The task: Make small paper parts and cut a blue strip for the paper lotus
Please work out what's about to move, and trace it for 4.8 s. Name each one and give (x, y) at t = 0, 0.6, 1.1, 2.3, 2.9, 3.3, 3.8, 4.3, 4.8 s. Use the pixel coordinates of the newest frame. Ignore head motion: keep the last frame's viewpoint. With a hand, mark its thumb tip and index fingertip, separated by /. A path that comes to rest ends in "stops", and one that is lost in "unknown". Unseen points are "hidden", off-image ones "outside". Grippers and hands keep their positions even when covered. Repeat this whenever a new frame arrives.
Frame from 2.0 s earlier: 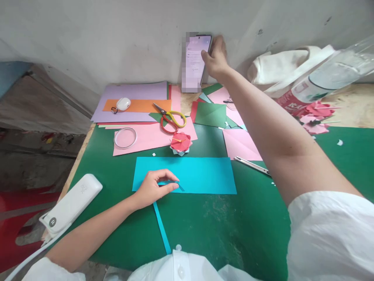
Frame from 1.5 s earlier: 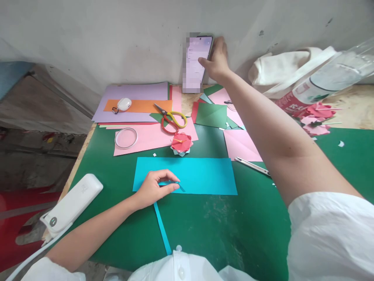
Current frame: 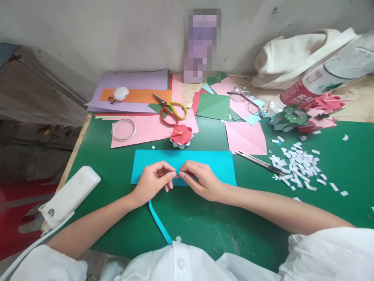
narrow blue paper strip: (151, 208) (147, 215) (148, 214) (149, 230) (149, 225) (150, 222) (150, 220) (151, 213) (149, 215)
left hand: (181, 174)/(174, 174) (175, 174)/(172, 180) (178, 175)/(173, 181) (183, 175)/(175, 182) (182, 174)/(177, 181) (181, 175)/(183, 180) (179, 175)/(176, 182) (178, 178)/(174, 186) (178, 176)/(172, 185)
right hand: (179, 172)/(183, 178) (179, 177)/(182, 181) (178, 178)/(182, 181) (179, 176)/(184, 182) (179, 181)/(177, 175) (181, 179)/(178, 176) (183, 178)/(180, 178) (182, 181)/(182, 182) (180, 182)/(180, 182)

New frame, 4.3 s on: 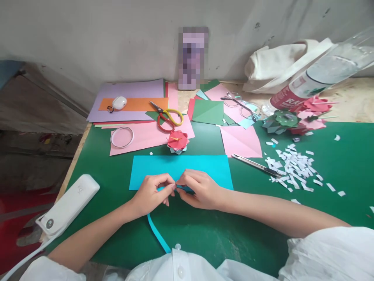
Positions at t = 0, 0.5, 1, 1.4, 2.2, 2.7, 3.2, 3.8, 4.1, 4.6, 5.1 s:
narrow blue paper strip: (150, 219) (148, 221) (148, 221) (148, 219) (153, 219) (155, 215) (155, 212) stops
right hand: (179, 186)/(179, 187) (178, 187)/(177, 187) (178, 186)/(177, 186) (178, 186)/(177, 185) (179, 184)/(182, 186) (192, 119)/(190, 115) (200, 40)/(205, 37) (200, 44)/(205, 40) (200, 46)/(205, 40) (199, 42)/(206, 38) (211, 40)/(210, 46)

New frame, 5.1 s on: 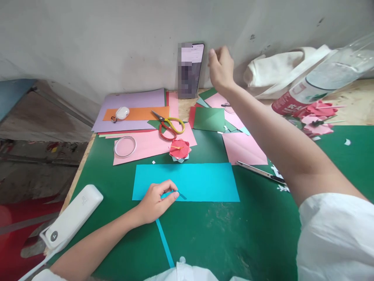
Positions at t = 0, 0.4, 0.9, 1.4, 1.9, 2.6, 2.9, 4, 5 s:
narrow blue paper strip: (158, 223) (159, 224) (159, 230) (145, 249) (147, 256) (147, 256) (148, 255) (148, 255) (144, 254)
left hand: (178, 192)/(174, 196) (178, 191)/(174, 196) (180, 197)/(177, 204) (182, 201)/(178, 211) (180, 197)/(175, 208) (180, 196)/(177, 206) (179, 195)/(178, 206) (181, 198)/(176, 210) (180, 197)/(174, 213)
right hand: (208, 52)/(207, 57) (193, 158)/(199, 164) (182, 201)/(185, 204) (184, 203)/(189, 209) (185, 200)/(187, 205) (184, 199)/(188, 205) (185, 199)/(188, 205) (186, 201)/(189, 207) (183, 202)/(183, 201)

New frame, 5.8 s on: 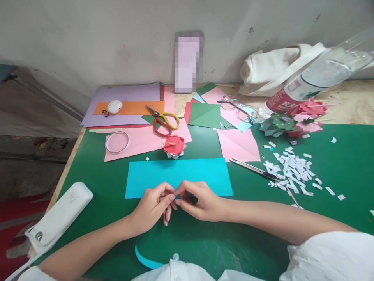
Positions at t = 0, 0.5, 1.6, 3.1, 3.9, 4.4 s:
left hand: (176, 193)/(174, 200) (174, 192)/(170, 203) (177, 197)/(175, 204) (175, 196)/(170, 205) (175, 196)/(168, 207) (175, 196)/(167, 209)
right hand: (177, 199)/(178, 200) (177, 199)/(178, 196) (178, 199)/(183, 205) (178, 199)/(184, 205) (177, 201)/(184, 206) (176, 203)/(187, 208)

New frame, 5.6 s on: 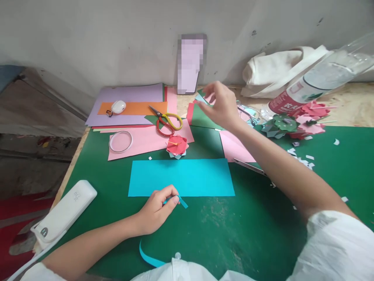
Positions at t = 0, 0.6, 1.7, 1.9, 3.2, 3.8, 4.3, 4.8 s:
narrow blue paper strip: (141, 247) (141, 243) (141, 241) (141, 241) (139, 253) (140, 259) (143, 263) (145, 262)
left hand: (179, 196)/(175, 206) (180, 197)/(175, 207) (181, 198)/(175, 207) (181, 198)/(175, 207) (184, 208)/(179, 216) (186, 214)/(182, 217) (194, 213)/(188, 219) (196, 210)/(192, 217)
right hand: (199, 103)/(203, 96) (193, 91)/(196, 90) (185, 82)/(196, 88) (184, 83)/(196, 88) (185, 214)/(191, 220) (188, 216)/(192, 220) (193, 217)/(196, 223) (196, 212)/(203, 220)

